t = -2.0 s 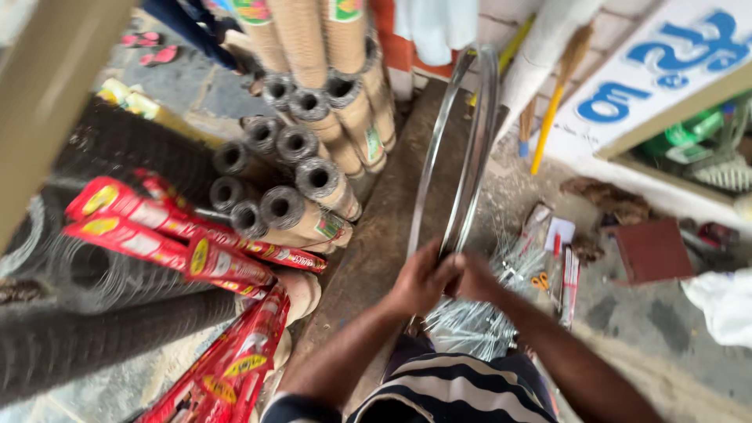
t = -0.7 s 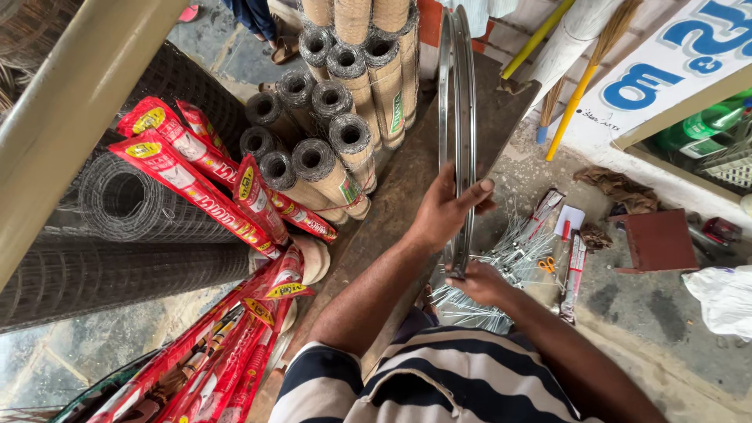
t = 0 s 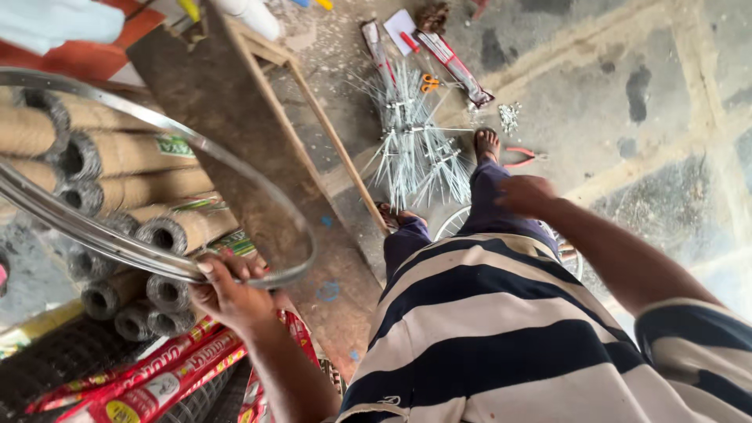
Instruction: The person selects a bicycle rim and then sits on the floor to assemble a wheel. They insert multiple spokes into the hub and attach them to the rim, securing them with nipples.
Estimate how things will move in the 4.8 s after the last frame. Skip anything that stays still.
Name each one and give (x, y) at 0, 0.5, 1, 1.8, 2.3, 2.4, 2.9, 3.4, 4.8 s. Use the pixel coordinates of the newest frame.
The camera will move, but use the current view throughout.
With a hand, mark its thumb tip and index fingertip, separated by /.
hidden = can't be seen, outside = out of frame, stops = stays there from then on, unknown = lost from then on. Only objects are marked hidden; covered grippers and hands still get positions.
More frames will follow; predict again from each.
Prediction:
silver bicycle rim: (135, 176) (437, 101) (595, 118) (607, 124) (640, 66) (661, 41) outside (633, 90) (596, 82)
left hand: (208, 255)/(226, 261) (501, 141)/(475, 137) (638, 49)/(633, 14) (593, 25)/(593, 24) outside outside outside outside outside
right hand: (494, 204)/(497, 191) (572, 97)/(582, 56) (664, 119)/(681, 118) (645, 136)/(651, 144) (672, 28)/(673, 48) outside/(687, 22) outside (659, 14)/(655, 25) unknown

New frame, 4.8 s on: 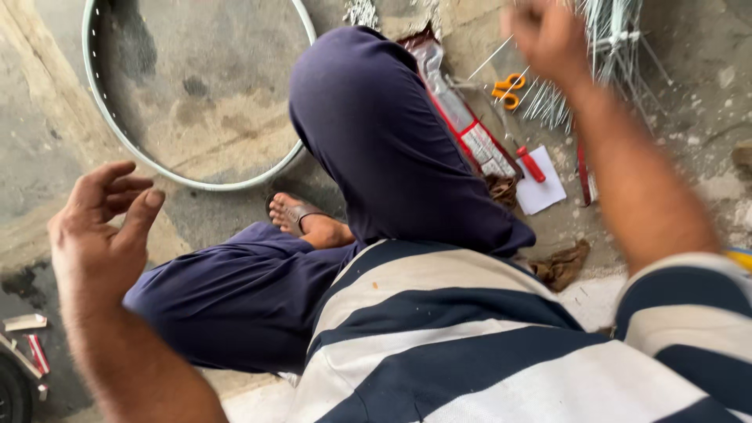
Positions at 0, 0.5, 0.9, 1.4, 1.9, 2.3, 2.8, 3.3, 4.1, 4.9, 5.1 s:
wheel hub with loose spokes: hidden outside outside outside (621, 34) (697, 14) outside hidden outside outside outside
left hand: (154, 191)/(128, 173) (214, 152)/(194, 136) (209, 177)/(191, 167) (208, 178)/(189, 171) (210, 162)/(189, 147) (205, 184)/(182, 164) (193, 183)/(168, 158) unknown

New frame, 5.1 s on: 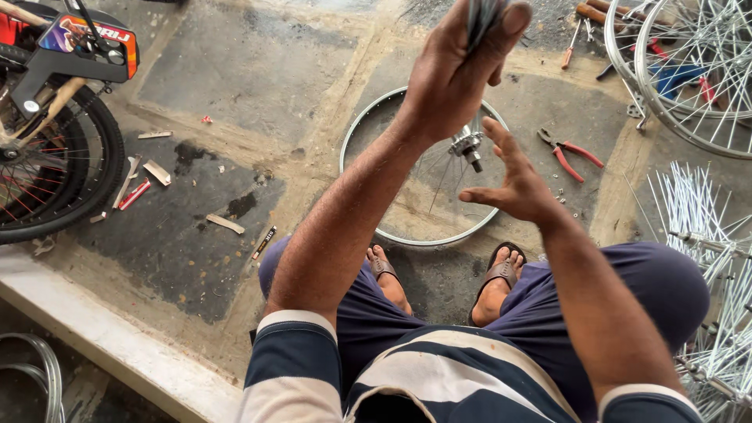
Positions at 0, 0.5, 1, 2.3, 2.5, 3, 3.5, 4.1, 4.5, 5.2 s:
wheel hub with loose spokes: (465, 141) (461, 129) (421, 131) (413, 148) (414, 149) (410, 152) (410, 152) (406, 144) stops
left hand: (508, 29)/(507, 43) outside/(459, 18) (372, 34)/(381, 45) (418, 82)/(406, 82) (417, 81)/(407, 82) (407, 81)/(396, 82) (407, 82)/(394, 86) (401, 81)/(387, 87) (410, 83)/(404, 89) (395, 79)/(387, 85)
right hand: (462, 199)/(486, 118) (433, 204)/(446, 161) (448, 176)/(452, 168) (439, 174)/(445, 170) (435, 163)/(444, 166) (437, 163)/(438, 162) (432, 165)/(439, 162) (437, 162)/(444, 164) (428, 162)/(436, 155) (424, 156)/(431, 155)

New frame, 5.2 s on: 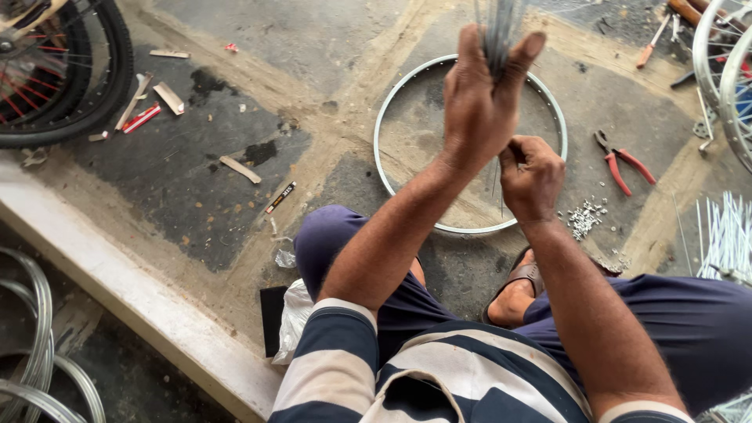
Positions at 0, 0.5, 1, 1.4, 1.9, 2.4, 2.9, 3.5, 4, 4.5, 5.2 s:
wheel hub with loose spokes: (496, 127) (496, 130) (493, 129) (554, 101) (524, 165) (519, 164) (473, 142) (474, 178) (471, 155) stops
left hand: (530, 50)/(507, 54) (540, 55)/(511, 59) (529, 56)/(508, 57) (627, 116)/(577, 65) (603, 95)/(580, 96) (622, 9)/(614, 37) (473, 50)/(462, 64) (466, 121)/(460, 124) (457, 150)/(442, 160) (469, 199)/(458, 177) (468, 202)/(463, 198)
right hand: (501, 143)/(507, 143) (495, 141)/(502, 157) (510, 155)/(513, 162) (540, 112)/(586, 90) (556, 158)/(583, 110) (493, 220)/(475, 191) (483, 208)/(463, 220) (485, 232)/(490, 234) (464, 219)/(465, 234) (477, 246)/(469, 233) (467, 171)/(467, 169)

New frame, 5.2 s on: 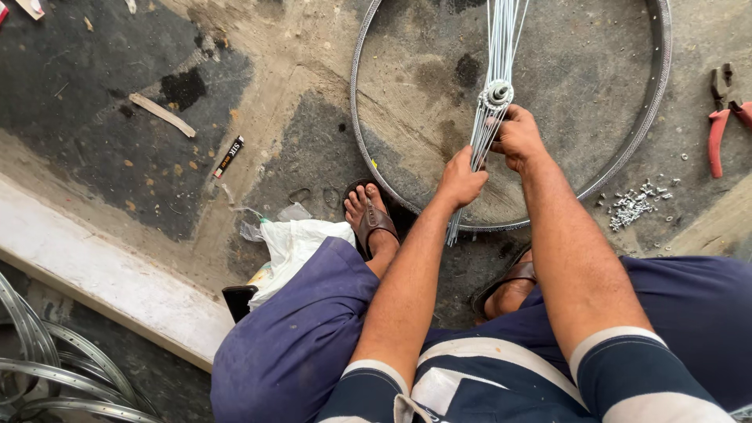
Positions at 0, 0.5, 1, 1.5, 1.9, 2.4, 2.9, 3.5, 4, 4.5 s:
left hand: (481, 173)/(476, 163) (477, 161)/(468, 149) (462, 157)/(457, 147) (486, 160)/(475, 150) (515, 155)/(487, 142) (510, 158)/(480, 130) (490, 145)/(471, 128) (479, 147)/(473, 126) (491, 150)/(471, 120) (475, 136)/(474, 124)
right hand: (488, 118)/(490, 112) (507, 119)/(516, 111) (473, 121)/(468, 126) (497, 116)/(499, 113) (520, 112)/(525, 100) (509, 118)/(511, 107) (516, 114)/(514, 104) (517, 123)/(523, 116) (508, 133)/(523, 121) (500, 127)/(503, 119)

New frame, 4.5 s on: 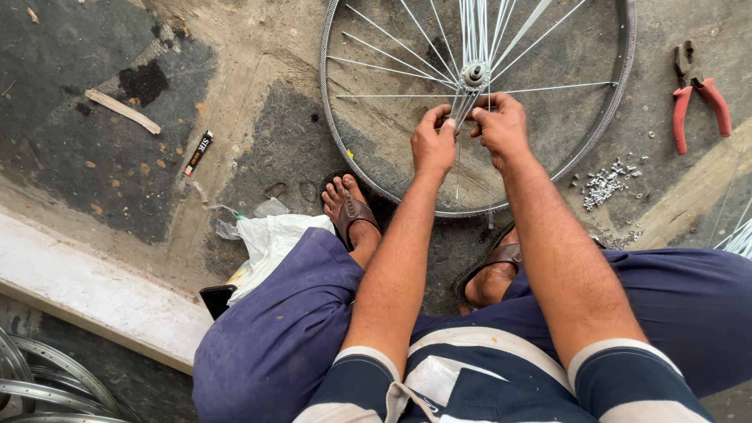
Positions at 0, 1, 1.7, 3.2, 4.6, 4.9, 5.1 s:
left hand: (451, 123)/(450, 111) (462, 131)/(449, 106) (467, 110)/(457, 95) (519, 182)/(496, 136) stops
right hand: (475, 112)/(478, 104) (470, 118)/(473, 111) (476, 145)/(474, 135) (618, 187)/(614, 187) (642, 207)/(653, 203) (638, 213)/(637, 207) (705, 211)/(697, 205)

